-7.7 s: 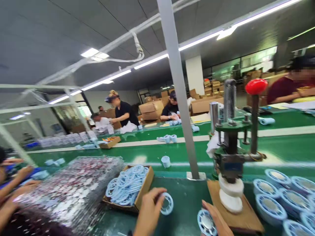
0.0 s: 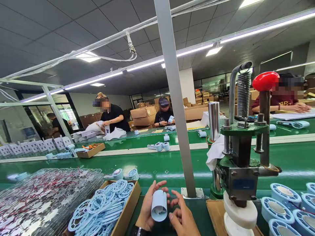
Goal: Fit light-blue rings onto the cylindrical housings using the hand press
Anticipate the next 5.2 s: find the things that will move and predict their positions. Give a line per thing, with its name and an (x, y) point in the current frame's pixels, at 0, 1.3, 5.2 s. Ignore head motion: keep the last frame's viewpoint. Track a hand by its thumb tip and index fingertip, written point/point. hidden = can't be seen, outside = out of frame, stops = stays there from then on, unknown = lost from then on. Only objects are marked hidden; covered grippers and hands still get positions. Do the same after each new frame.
light-blue cylindrical housing: (159, 205) (171, 206) hidden
light-blue cylindrical housing: (133, 174) (133, 174) (160, 181)
left hand: (160, 180)/(165, 182) (172, 219)/(175, 183) (162, 184)/(162, 175)
right hand: (169, 215)/(171, 193) (181, 213)/(169, 187) unknown

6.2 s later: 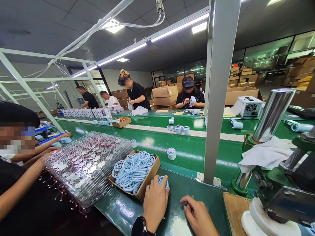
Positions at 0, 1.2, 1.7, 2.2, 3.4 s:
light-blue cylindrical housing: (163, 183) (156, 179) stops
light-blue housing with metal disc: (171, 153) (184, 191) (188, 189) (193, 187) outside
left hand: (162, 187)/(166, 177) (151, 162)/(152, 159) (120, 165)/(125, 164) unknown
right hand: (184, 206)/(180, 207) (189, 196)/(186, 182) unknown

